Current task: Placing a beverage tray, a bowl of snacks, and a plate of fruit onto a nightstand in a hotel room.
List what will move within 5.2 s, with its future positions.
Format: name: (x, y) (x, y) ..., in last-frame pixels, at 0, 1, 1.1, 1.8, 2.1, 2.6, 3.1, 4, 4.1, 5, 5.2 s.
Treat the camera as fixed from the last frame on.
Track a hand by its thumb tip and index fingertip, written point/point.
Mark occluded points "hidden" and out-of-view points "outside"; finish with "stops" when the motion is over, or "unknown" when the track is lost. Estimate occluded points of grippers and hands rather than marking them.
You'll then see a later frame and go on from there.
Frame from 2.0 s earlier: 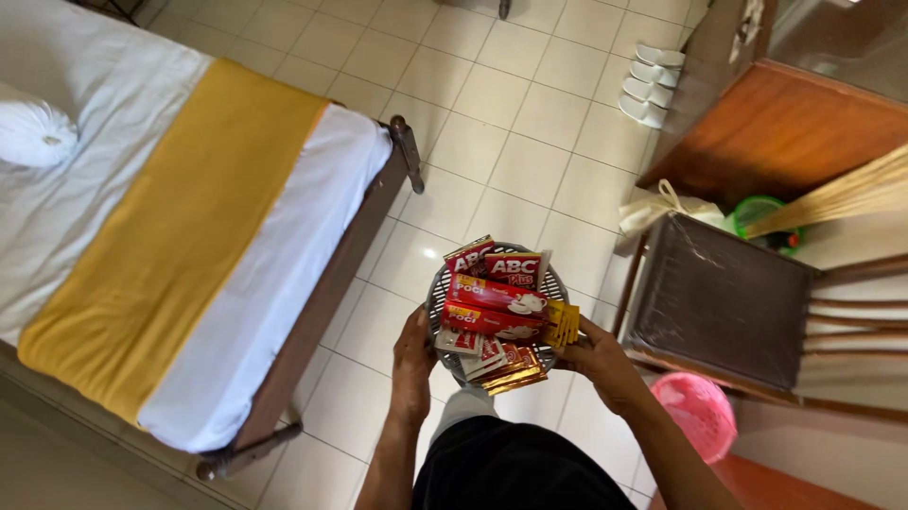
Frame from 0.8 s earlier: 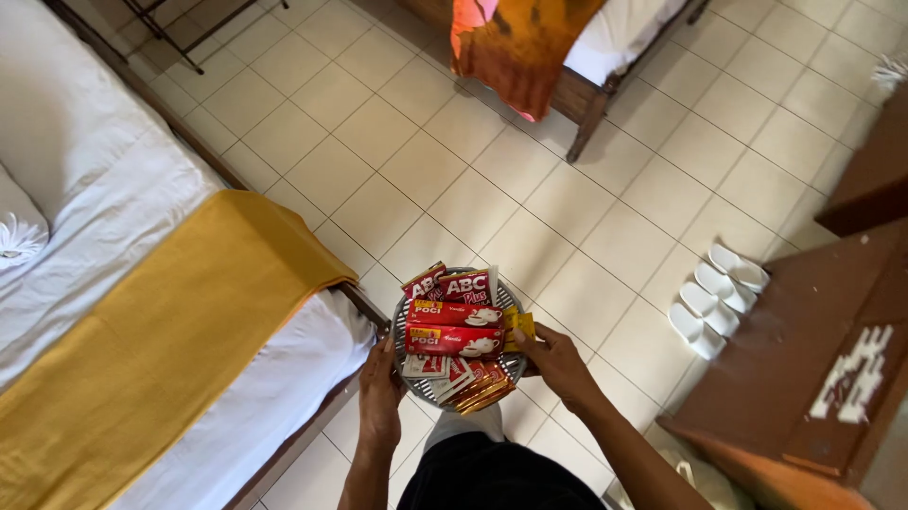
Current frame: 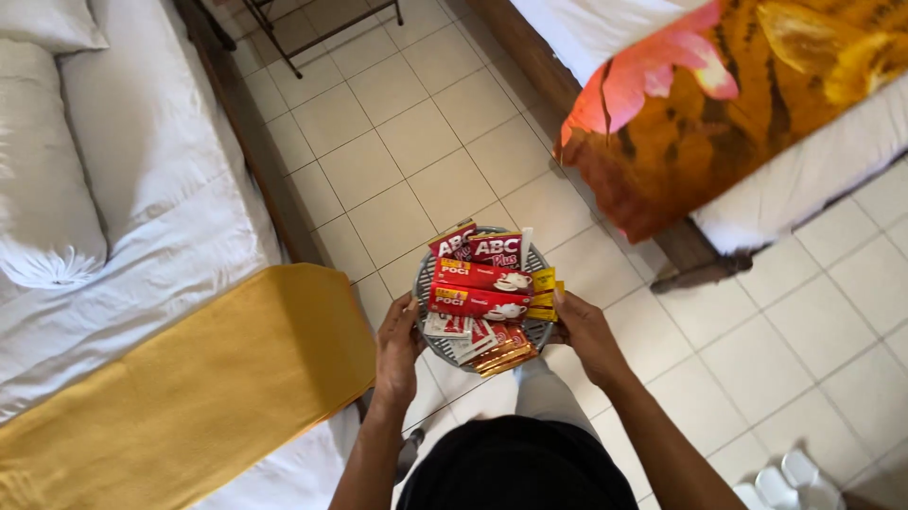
gray basket of drink sachets and tea boxes: (484, 297) outside outside outside outside outside outside outside outside hidden hidden
left hand: (411, 305)/(424, 296) (376, 1)/(382, 11) outside outside outside outside outside outside outside outside outside
right hand: (558, 295)/(534, 296) outside outside outside outside outside outside outside outside outside outside

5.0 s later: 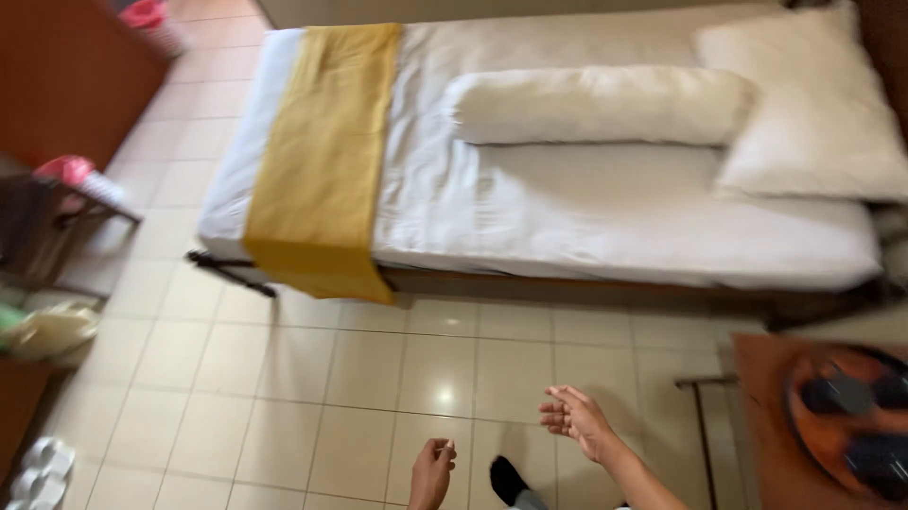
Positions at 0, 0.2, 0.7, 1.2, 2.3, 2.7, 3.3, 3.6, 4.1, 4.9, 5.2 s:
left hand: (450, 443)/(449, 448) (395, 402)/(404, 405) (266, 347)/(285, 347) (179, 346)/(193, 343) (18, 250)/(41, 254) (10, 167)/(28, 171) (33, 76)/(48, 83) (65, 73)/(75, 79) (81, 12)/(91, 19) outside outside
right hand: (559, 389)/(547, 393) (498, 333)/(491, 342) (426, 231)/(427, 238) (226, 208)/(232, 218) (94, 155)/(100, 164) (51, 99)/(60, 108) (103, 42)/(108, 50) (101, 12)/(107, 21) outside outside outside

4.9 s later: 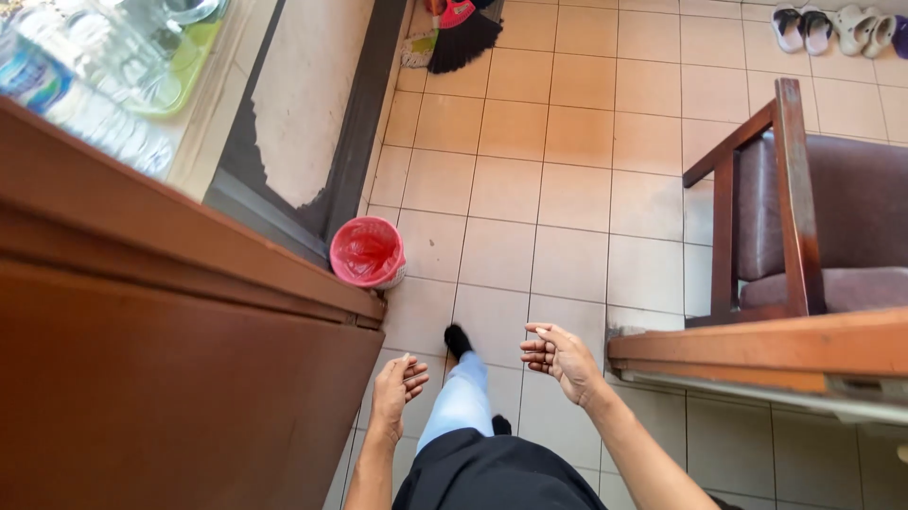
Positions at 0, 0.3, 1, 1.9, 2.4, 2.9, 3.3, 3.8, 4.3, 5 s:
white plate of fruit: hidden hidden outside outside outside outside (342, 17) (368, 47) (386, 27) outside
left hand: (404, 358)/(416, 361) (437, 317)/(447, 322) (482, 163)/(488, 171) (380, 59)/(386, 63) (356, 12)/(361, 13) (363, 5)/(366, 9) outside/(342, 10) (372, 30)/(362, 39) (390, 6)/(377, 25) outside
right hand: (545, 329)/(529, 327) (573, 257)/(557, 258) (594, 135)/(580, 140) outside/(398, 5) outside outside outside outside outside outside

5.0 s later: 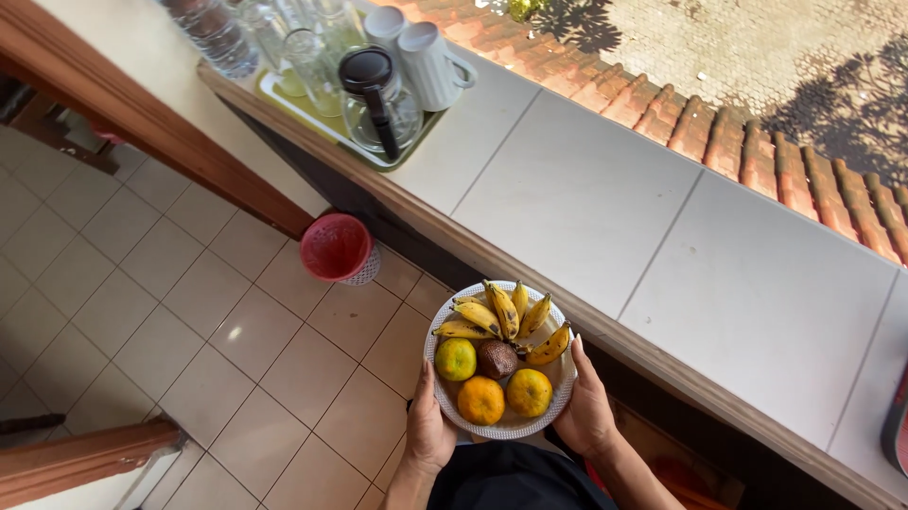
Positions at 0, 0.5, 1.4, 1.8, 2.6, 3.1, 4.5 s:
white plate of fruit: (501, 360) (377, 360) (208, 365) (188, 312) (63, 245) outside outside
left hand: (423, 361)/(451, 342) (277, 399)/(317, 365) (113, 430)/(151, 401) (95, 363)/(131, 339) outside/(3, 261) outside outside
right hand: (580, 339)/(534, 332) (416, 306)/(384, 325) (197, 291)/(188, 324) (172, 237)/(167, 272) (38, 172)/(34, 208) outside outside

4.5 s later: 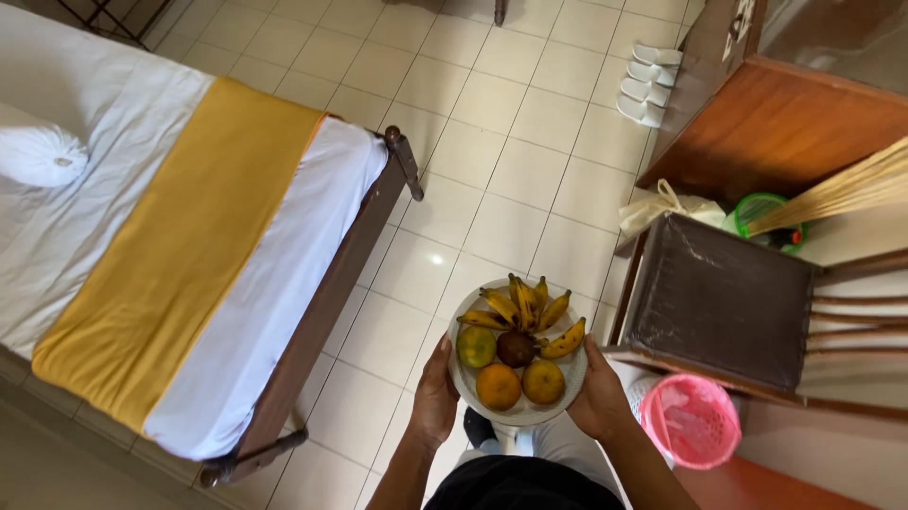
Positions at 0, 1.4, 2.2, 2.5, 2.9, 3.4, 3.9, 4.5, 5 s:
white plate of fruit: (516, 351) outside outside outside outside outside outside outside outside
left hand: (444, 338)/(465, 325) outside/(404, 0) outside outside outside outside outside outside outside
right hand: (590, 335)/(551, 332) outside outside outside outside outside outside outside outside

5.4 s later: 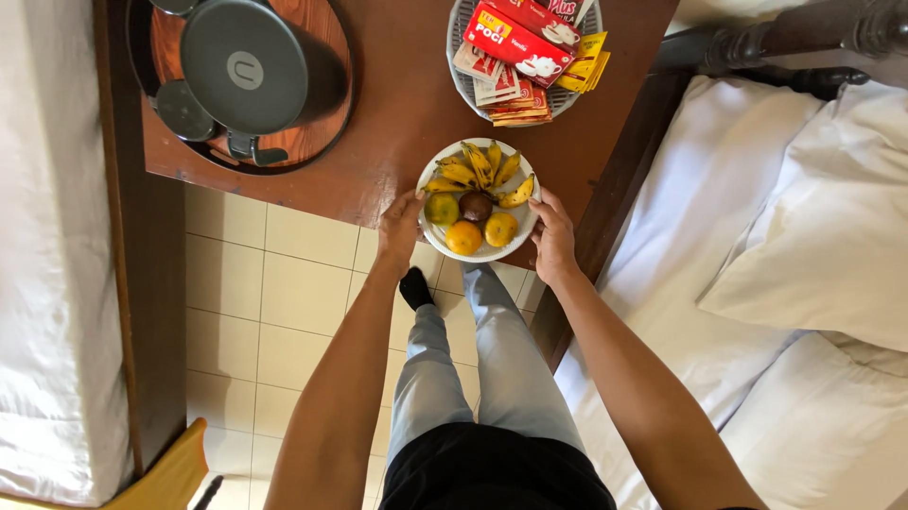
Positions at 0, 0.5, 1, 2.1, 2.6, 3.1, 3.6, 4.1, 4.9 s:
white plate of fruit: (478, 200) (466, 178) (466, 178) hidden hidden hidden hidden hidden hidden
left hand: (421, 193)/(426, 192) (400, 195)/(405, 184) (398, 349)/(398, 345) outside outside outside outside outside outside
right hand: (535, 202)/(531, 186) (541, 203)/(538, 190) (522, 238)/(525, 241) outside outside outside outside outside outside

